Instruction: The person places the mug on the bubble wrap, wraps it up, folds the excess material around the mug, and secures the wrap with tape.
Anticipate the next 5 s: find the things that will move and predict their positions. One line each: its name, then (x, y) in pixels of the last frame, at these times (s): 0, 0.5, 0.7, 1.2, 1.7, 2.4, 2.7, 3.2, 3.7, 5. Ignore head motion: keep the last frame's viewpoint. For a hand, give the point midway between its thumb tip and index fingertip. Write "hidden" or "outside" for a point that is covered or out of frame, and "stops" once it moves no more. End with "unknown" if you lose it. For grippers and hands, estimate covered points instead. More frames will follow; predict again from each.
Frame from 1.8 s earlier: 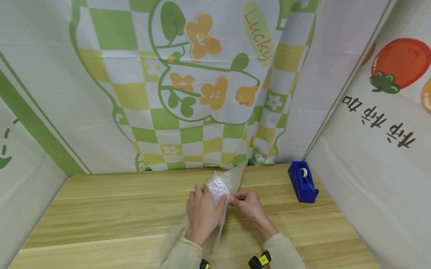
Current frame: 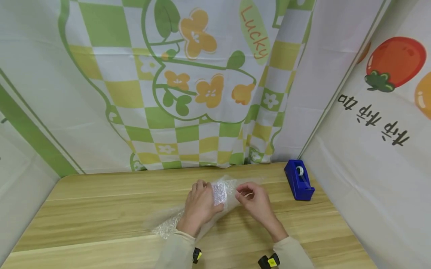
right hand: (230, 192) (227, 191) (230, 190) (223, 200) (223, 203) (225, 203) (226, 201) (228, 190) (224, 198) (224, 193)

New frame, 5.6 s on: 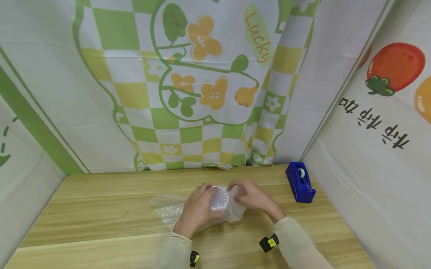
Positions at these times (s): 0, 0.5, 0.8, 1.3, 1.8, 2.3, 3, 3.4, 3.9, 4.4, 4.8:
right hand: (226, 192) (224, 192) (222, 193) (222, 193) (228, 188) (224, 196) (219, 195) (214, 193) (214, 194) (214, 200) (214, 199)

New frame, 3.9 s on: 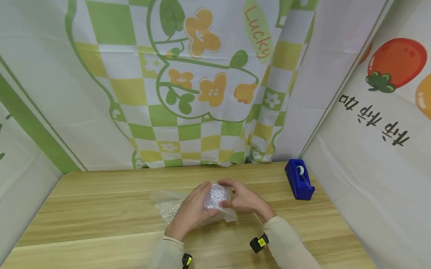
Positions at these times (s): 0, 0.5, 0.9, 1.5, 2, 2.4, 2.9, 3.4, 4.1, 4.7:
left hand: (210, 194) (209, 194) (209, 194) (199, 200) (189, 210) (189, 215) (187, 214) (182, 212) (180, 209) (183, 207)

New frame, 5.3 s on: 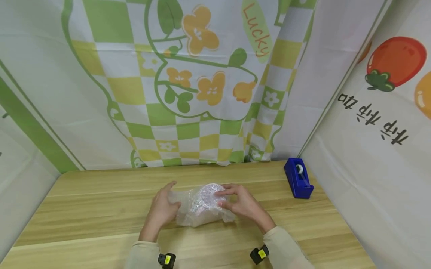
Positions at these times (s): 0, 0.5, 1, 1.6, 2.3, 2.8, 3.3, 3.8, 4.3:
left hand: (172, 192) (178, 191) (194, 191) (192, 189) (201, 194) (210, 202) (207, 204) (201, 203) (198, 197)

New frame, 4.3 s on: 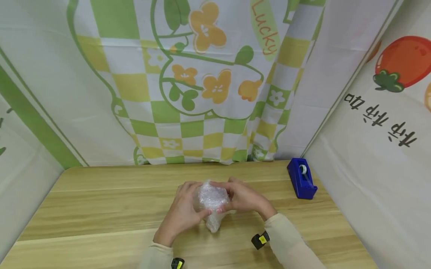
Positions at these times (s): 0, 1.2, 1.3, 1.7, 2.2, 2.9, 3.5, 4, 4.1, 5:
right hand: (209, 195) (209, 194) (209, 194) (209, 194) (212, 193) (294, 175) (302, 184) (301, 184) (301, 184) (303, 186)

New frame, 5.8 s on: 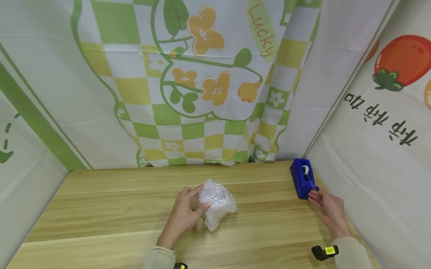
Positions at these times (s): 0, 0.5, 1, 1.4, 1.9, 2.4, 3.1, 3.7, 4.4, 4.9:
strip of clear tape: (312, 185) (316, 193) (317, 195) (314, 190) (314, 189) (315, 189) (310, 193) (291, 189) (243, 187) (221, 184)
right hand: (307, 189) (310, 194) (308, 198) (304, 194) (305, 188) (305, 188) (300, 190) (282, 191) (237, 191) (214, 187)

